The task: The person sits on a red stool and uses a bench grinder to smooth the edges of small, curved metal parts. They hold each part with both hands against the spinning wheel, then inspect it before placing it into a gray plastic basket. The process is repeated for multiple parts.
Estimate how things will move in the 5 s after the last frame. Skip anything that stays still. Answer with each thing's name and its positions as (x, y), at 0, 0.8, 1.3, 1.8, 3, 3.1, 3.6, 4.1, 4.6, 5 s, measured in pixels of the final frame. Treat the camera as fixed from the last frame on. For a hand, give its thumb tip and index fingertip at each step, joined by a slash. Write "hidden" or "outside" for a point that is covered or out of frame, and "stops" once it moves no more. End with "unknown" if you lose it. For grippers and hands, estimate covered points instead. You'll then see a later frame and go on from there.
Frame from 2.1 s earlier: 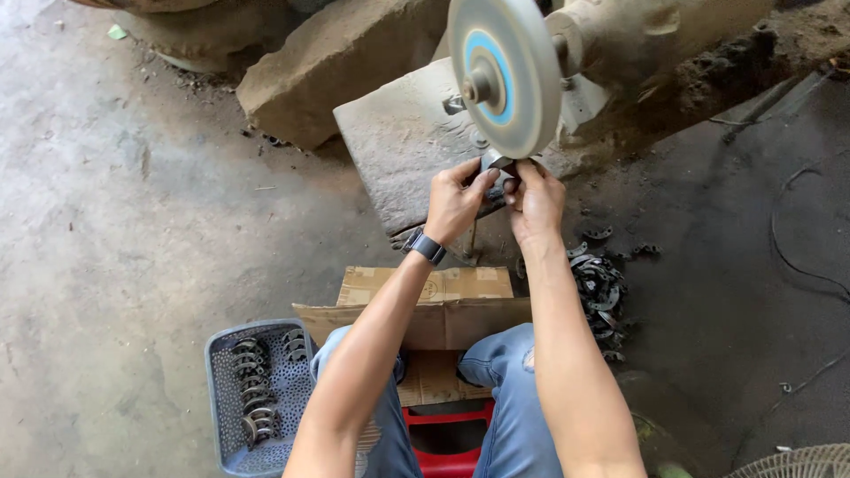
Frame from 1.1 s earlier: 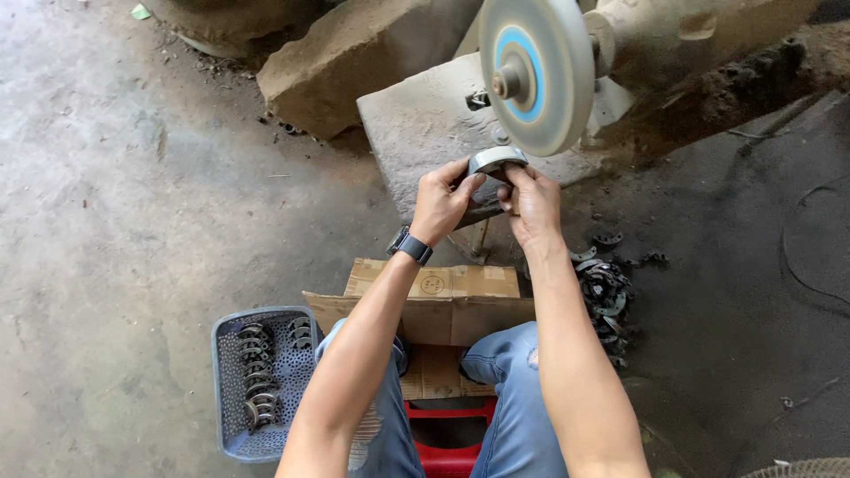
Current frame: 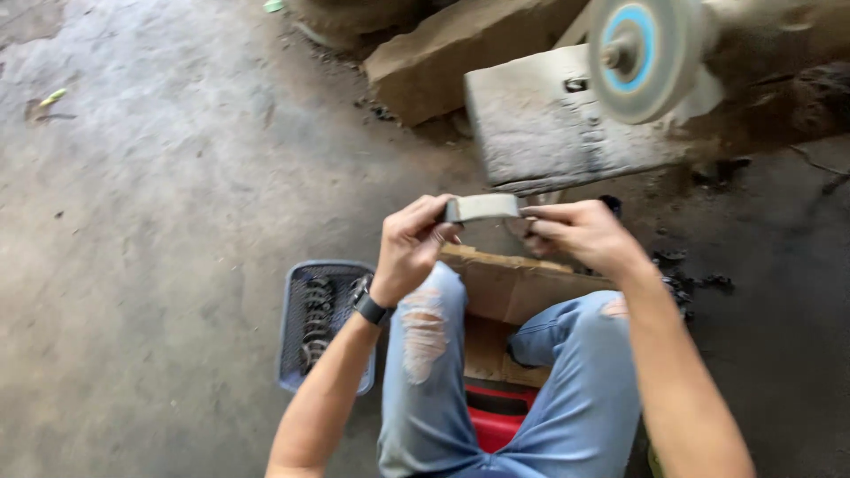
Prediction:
curved silver metal brake shoe: (483, 207) (476, 253) (481, 296) (466, 292) (491, 275) (487, 276) (478, 277) (487, 275) (493, 271) (506, 258)
orange-brown curved lining strip: hidden (483, 244) (471, 260) (529, 246) (489, 256) (484, 259) (481, 261) (492, 257) (499, 253) (510, 241)
left hand: (451, 227)/(455, 198) (468, 263)/(474, 245) (453, 264)/(480, 273) (426, 266)/(471, 257) (460, 278)/(470, 256) (456, 278)/(471, 260) (453, 281)/(468, 257) (463, 280)/(471, 257) (473, 276)/(481, 258) (486, 261)/(493, 245)
right hand: (537, 225)/(524, 217) (499, 257)/(486, 225) (477, 283)/(485, 260) (533, 247)/(530, 227) (520, 254)/(510, 243) (505, 257)/(500, 244) (505, 276)/(499, 257) (517, 272)/(513, 251) (528, 271)/(520, 248) (540, 259)/(529, 237)

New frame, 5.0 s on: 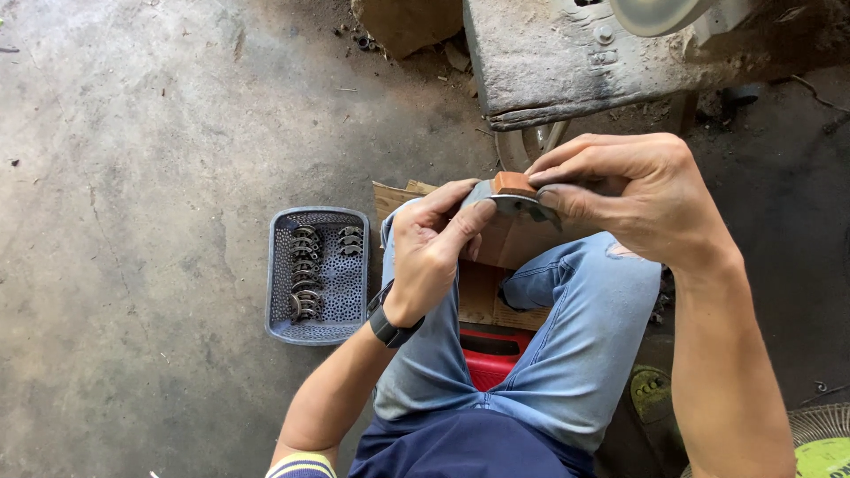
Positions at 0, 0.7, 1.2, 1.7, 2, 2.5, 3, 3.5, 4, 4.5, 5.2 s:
curved silver metal brake shoe: (510, 204) (583, 121) (587, 99) (576, 92) (578, 92) (584, 94) stops
orange-brown curved lining strip: (515, 185) (593, 139) (621, 122) (616, 115) (612, 111) (622, 122) (626, 120) (622, 118) (630, 114) (621, 112) (630, 105)
left hand: (488, 208)/(495, 191) (562, 132)/(567, 112) (575, 104)/(565, 107) (576, 95)/(572, 93) (559, 104)/(557, 88) (586, 94)/(581, 84) (592, 94)/(586, 85) (579, 98)/(576, 82) (585, 96)/(577, 94) (576, 92)/(573, 80) (575, 98)/(573, 94)
right hand: (549, 204)/(538, 179) (585, 141)/(587, 131) (603, 109)/(602, 103) (599, 102)/(598, 98) (591, 103)/(590, 94) (606, 109)/(602, 104) (614, 103)/(607, 98) (606, 107)/(602, 102) (615, 99)/(610, 95) (603, 99)/(599, 96) (610, 90)/(606, 89)

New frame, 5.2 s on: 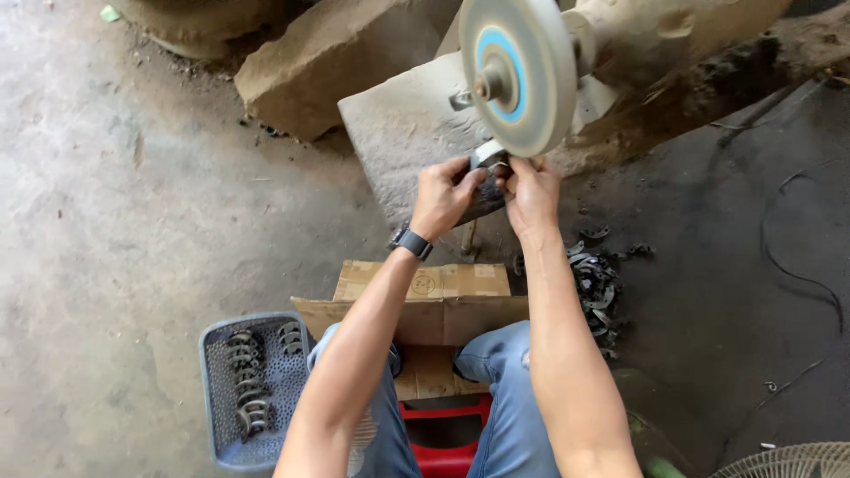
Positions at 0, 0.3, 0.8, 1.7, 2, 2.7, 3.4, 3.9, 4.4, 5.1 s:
curved silver metal brake shoe: (489, 154) (481, 161) (469, 152) (367, 292) (362, 376) (373, 418) (384, 415) (382, 421) (380, 420) (381, 447)
orange-brown curved lining strip: (537, 162) (520, 170) (507, 161) (461, 281) (432, 353) (376, 418) (375, 417) (370, 424) (368, 421) (371, 472)
left hand: (479, 171)/(476, 165) (467, 181)/(466, 178) (455, 175)/(454, 176) (342, 308)/(332, 287) (345, 399)/(327, 372) (368, 424)/(355, 392) (364, 419)/(374, 384) (365, 422)/(370, 386) (360, 422)/(360, 385) (347, 413)/(384, 377)
right hand: (513, 150)/(510, 149) (498, 163)/(493, 158) (485, 152)/(479, 149) (452, 274)/(442, 269) (452, 366)/(445, 337) (404, 433)/(377, 398) (394, 431)/(375, 394) (395, 435)/(372, 397) (408, 433)/(376, 408) (382, 469)/(372, 444)

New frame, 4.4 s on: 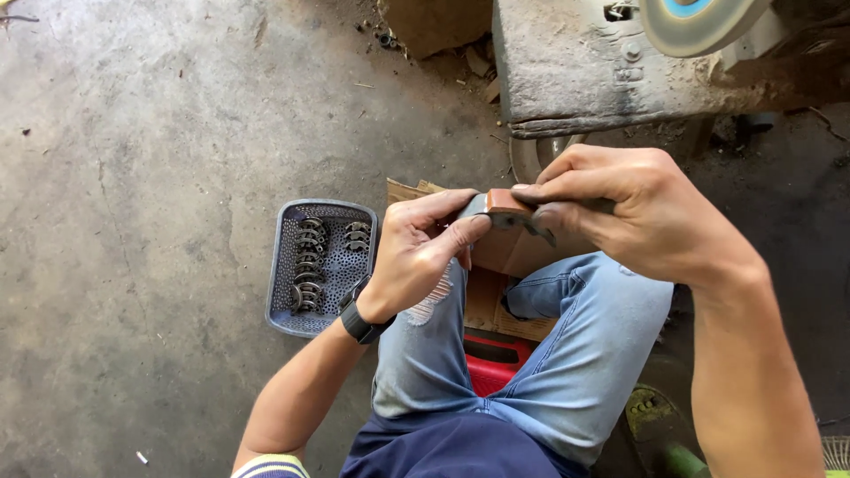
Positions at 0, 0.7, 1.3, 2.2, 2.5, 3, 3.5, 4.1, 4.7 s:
curved silver metal brake shoe: (506, 219) (503, 237) (485, 251) (524, 220) (514, 207) (388, 188) (341, 262) (370, 277) hidden
orange-brown curved lining strip: (509, 202) (514, 226) (499, 245) (568, 227) (556, 204) (421, 157) (320, 187) (334, 183) (427, 162)
left hand: (481, 225)/(484, 202) (470, 215)/(504, 205) (448, 214)/(498, 203) (493, 239)/(502, 207) (482, 234)/(489, 202) (393, 238)/(397, 219) (351, 266)/(345, 269) (381, 276)/(373, 282) (357, 181)/(351, 175)
right hand: (541, 221)/(522, 190) (527, 221)/(522, 203) (468, 211)/(505, 209) (551, 229)/(539, 217) (548, 201)/(531, 197) (402, 170)/(398, 170) (305, 196)/(304, 198) (317, 192)/(314, 189) (408, 159)/(401, 157)

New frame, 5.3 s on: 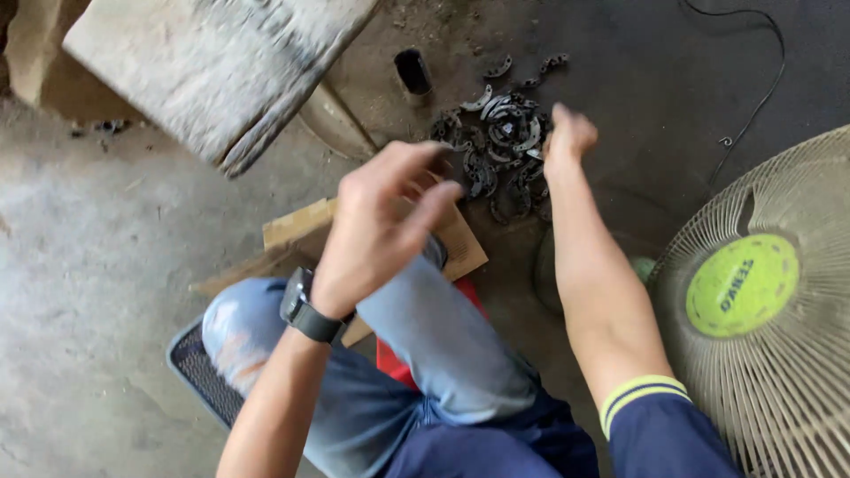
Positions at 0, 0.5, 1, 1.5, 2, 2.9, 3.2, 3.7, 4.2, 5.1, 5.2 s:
curved gray metal brake shoe: (534, 135) (539, 156) (539, 170) (407, 103) (295, 107) (278, 89) (278, 86) (274, 83) (268, 81) (281, 79) (281, 77)
left hand: (450, 190)/(445, 149) (460, 200)/(456, 181) (463, 200)/(460, 176) (353, 191)/(358, 177) (286, 140)/(278, 126) (266, 102)/(253, 89) (267, 96)/(255, 81) (262, 97)/(250, 89) (253, 101)/(239, 93) (275, 87)/(266, 84) (272, 90)/(258, 78)
right hand: (558, 107)/(563, 121) (541, 157)/(549, 165) (541, 171)/(542, 182) (399, 98)/(395, 99) (309, 112)/(299, 107) (305, 78)/(299, 81) (309, 76)/(301, 77) (307, 77)/(299, 79) (296, 78)/(288, 78) (313, 61)/(307, 59) (311, 61)/(303, 60)

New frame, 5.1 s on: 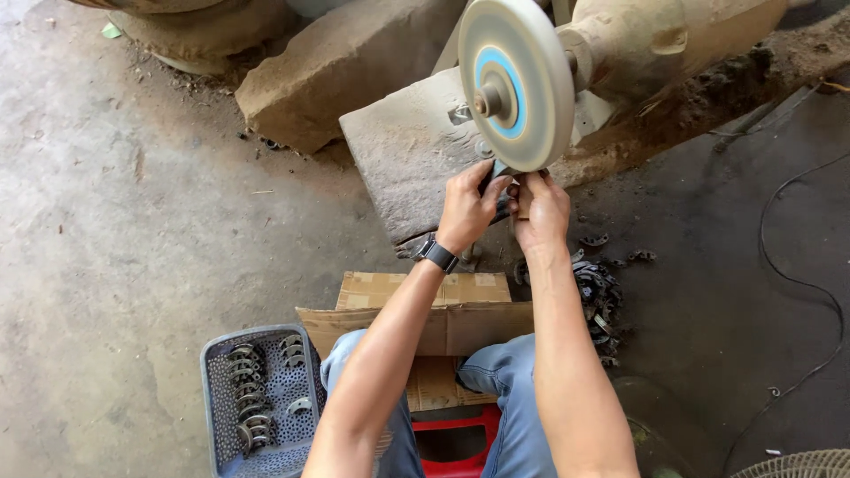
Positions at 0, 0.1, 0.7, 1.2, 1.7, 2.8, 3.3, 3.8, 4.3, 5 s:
left hand: (507, 179)/(499, 172) (504, 180)/(497, 166) (474, 186)/(469, 174) (502, 180)/(497, 164) (495, 182)/(492, 170) (497, 184)/(487, 183) (476, 188)/(471, 177) (484, 187)/(477, 181) (484, 182)/(477, 169) (475, 185)/(471, 175)
right hand: (530, 165)/(524, 160) (530, 165)/(522, 160) (504, 170)/(498, 165) (529, 168)/(523, 161) (522, 170)/(515, 162) (523, 166)/(518, 163) (503, 168)/(496, 165) (511, 166)/(504, 165) (511, 164)/(504, 162) (503, 169)/(493, 166)

